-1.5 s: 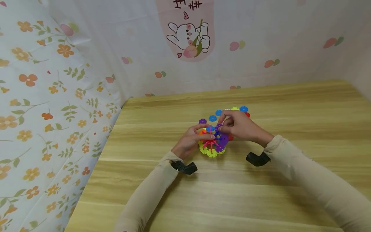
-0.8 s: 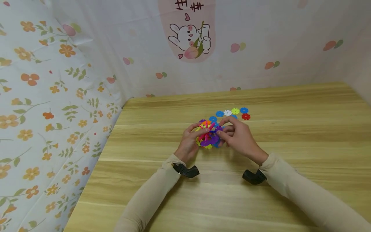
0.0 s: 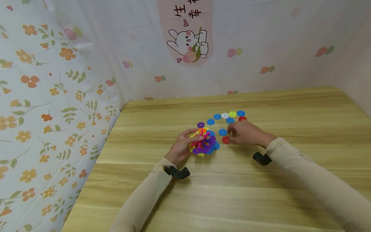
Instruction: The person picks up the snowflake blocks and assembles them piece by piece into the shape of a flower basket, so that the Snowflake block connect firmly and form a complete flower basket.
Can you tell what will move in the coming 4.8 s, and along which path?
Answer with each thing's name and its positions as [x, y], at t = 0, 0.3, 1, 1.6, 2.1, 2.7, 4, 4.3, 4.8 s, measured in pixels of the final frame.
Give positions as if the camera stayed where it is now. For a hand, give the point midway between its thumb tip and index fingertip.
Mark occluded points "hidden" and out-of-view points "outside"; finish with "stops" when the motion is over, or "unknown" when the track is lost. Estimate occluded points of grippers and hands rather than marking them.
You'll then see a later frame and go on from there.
multicolored snowflake block basket: [202, 142] [203, 142] [205, 141] [207, 141] [208, 140] [209, 139] [210, 145] stops
red snowflake block: [226, 140] [225, 139] [224, 131] [217, 126] [217, 128] [217, 129] [219, 137] [218, 136] [220, 139]
left hand: [203, 134] [202, 133] [205, 132] [208, 132] [209, 131] [211, 130] [211, 137] stops
right hand: [231, 138] [229, 142] [227, 131] [219, 128] [220, 130] [220, 131] [244, 121] [245, 120] [249, 123]

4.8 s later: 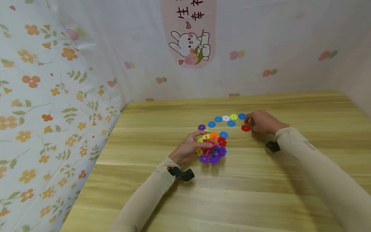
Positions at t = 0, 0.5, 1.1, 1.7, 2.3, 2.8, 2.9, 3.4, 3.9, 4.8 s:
multicolored snowflake block basket: [212, 148] [211, 148] [211, 148] [210, 148] [210, 147] [211, 147] [211, 147] [212, 146] [210, 136] [205, 141]
red snowflake block: [246, 128] [244, 127] [239, 128] [226, 128] [218, 130] [216, 131] [216, 132] [218, 134] [221, 127] [215, 136]
left hand: [213, 139] [213, 139] [214, 138] [215, 136] [215, 135] [215, 135] [215, 136] [215, 136] [209, 128] [204, 132]
right hand: [251, 126] [246, 129] [241, 127] [227, 128] [219, 130] [218, 132] [218, 132] [220, 134] [222, 126] [225, 135]

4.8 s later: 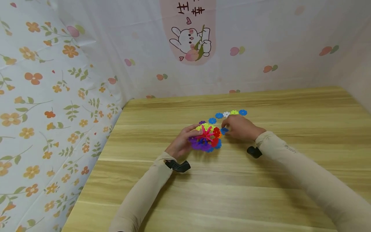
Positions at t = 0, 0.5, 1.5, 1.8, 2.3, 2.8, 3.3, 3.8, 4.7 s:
multicolored snowflake block basket: [206, 137] [206, 137] [209, 140] [210, 141] [211, 141] [210, 142] [209, 136] [206, 133] [196, 137]
blue snowflake block: [224, 131] [223, 129] [226, 122] [219, 124] [216, 128] [216, 129] [217, 124] [217, 125] [205, 132]
left hand: [205, 129] [207, 130] [209, 131] [211, 133] [212, 133] [212, 133] [204, 125] [203, 123] [197, 128]
right hand: [226, 131] [224, 131] [228, 122] [220, 123] [218, 128] [218, 131] [219, 124] [219, 123] [221, 132]

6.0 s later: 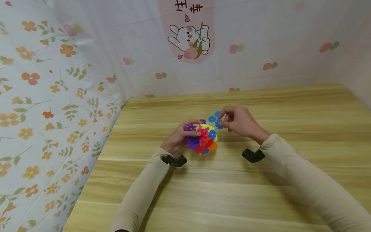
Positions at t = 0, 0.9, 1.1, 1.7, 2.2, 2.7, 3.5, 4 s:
multicolored snowflake block basket: [202, 139] [207, 140] [208, 141] [209, 140] [208, 131] [206, 134] [208, 137] [210, 137]
blue snowflake block: [212, 134] [219, 138] [219, 139] [222, 139] [218, 132] [217, 138] [217, 144] [219, 145]
blue snowflake block: [219, 124] [214, 127] [214, 128] [216, 129] [219, 123] [216, 128] [218, 133] [219, 133]
left hand: [203, 128] [209, 131] [210, 131] [211, 129] [200, 121] [206, 128] [208, 129] [210, 129]
right hand: [222, 124] [216, 128] [217, 129] [219, 129] [221, 122] [223, 119] [232, 118] [232, 121]

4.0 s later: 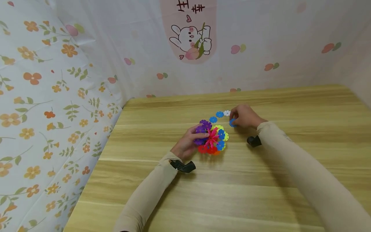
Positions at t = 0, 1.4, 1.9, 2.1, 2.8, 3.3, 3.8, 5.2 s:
multicolored snowflake block basket: [211, 138] [211, 138] [212, 139] [212, 140] [214, 141] [213, 142] [215, 143] [230, 128]
blue snowflake block: [232, 122] [215, 125] [216, 127] [216, 127] [217, 128] [218, 130] [219, 130] [233, 116]
left hand: [211, 130] [213, 130] [214, 132] [213, 132] [214, 134] [213, 134] [215, 134] [220, 121]
right hand: [233, 122] [218, 124] [218, 126] [218, 127] [218, 128] [219, 129] [219, 129] [239, 120]

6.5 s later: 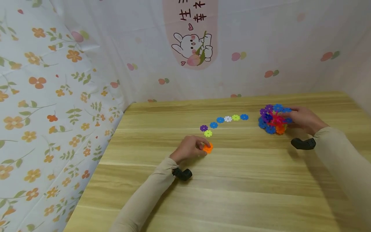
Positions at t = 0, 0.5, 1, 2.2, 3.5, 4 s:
orange snowflake block: [208, 148] [207, 149] [206, 149] [200, 145] [209, 140] [211, 139]
orange snowflake block: [208, 150] [208, 150] [208, 150] [208, 157] [218, 134] [218, 136]
left hand: [210, 152] [208, 152] [206, 152] [203, 147] [211, 140] [213, 139]

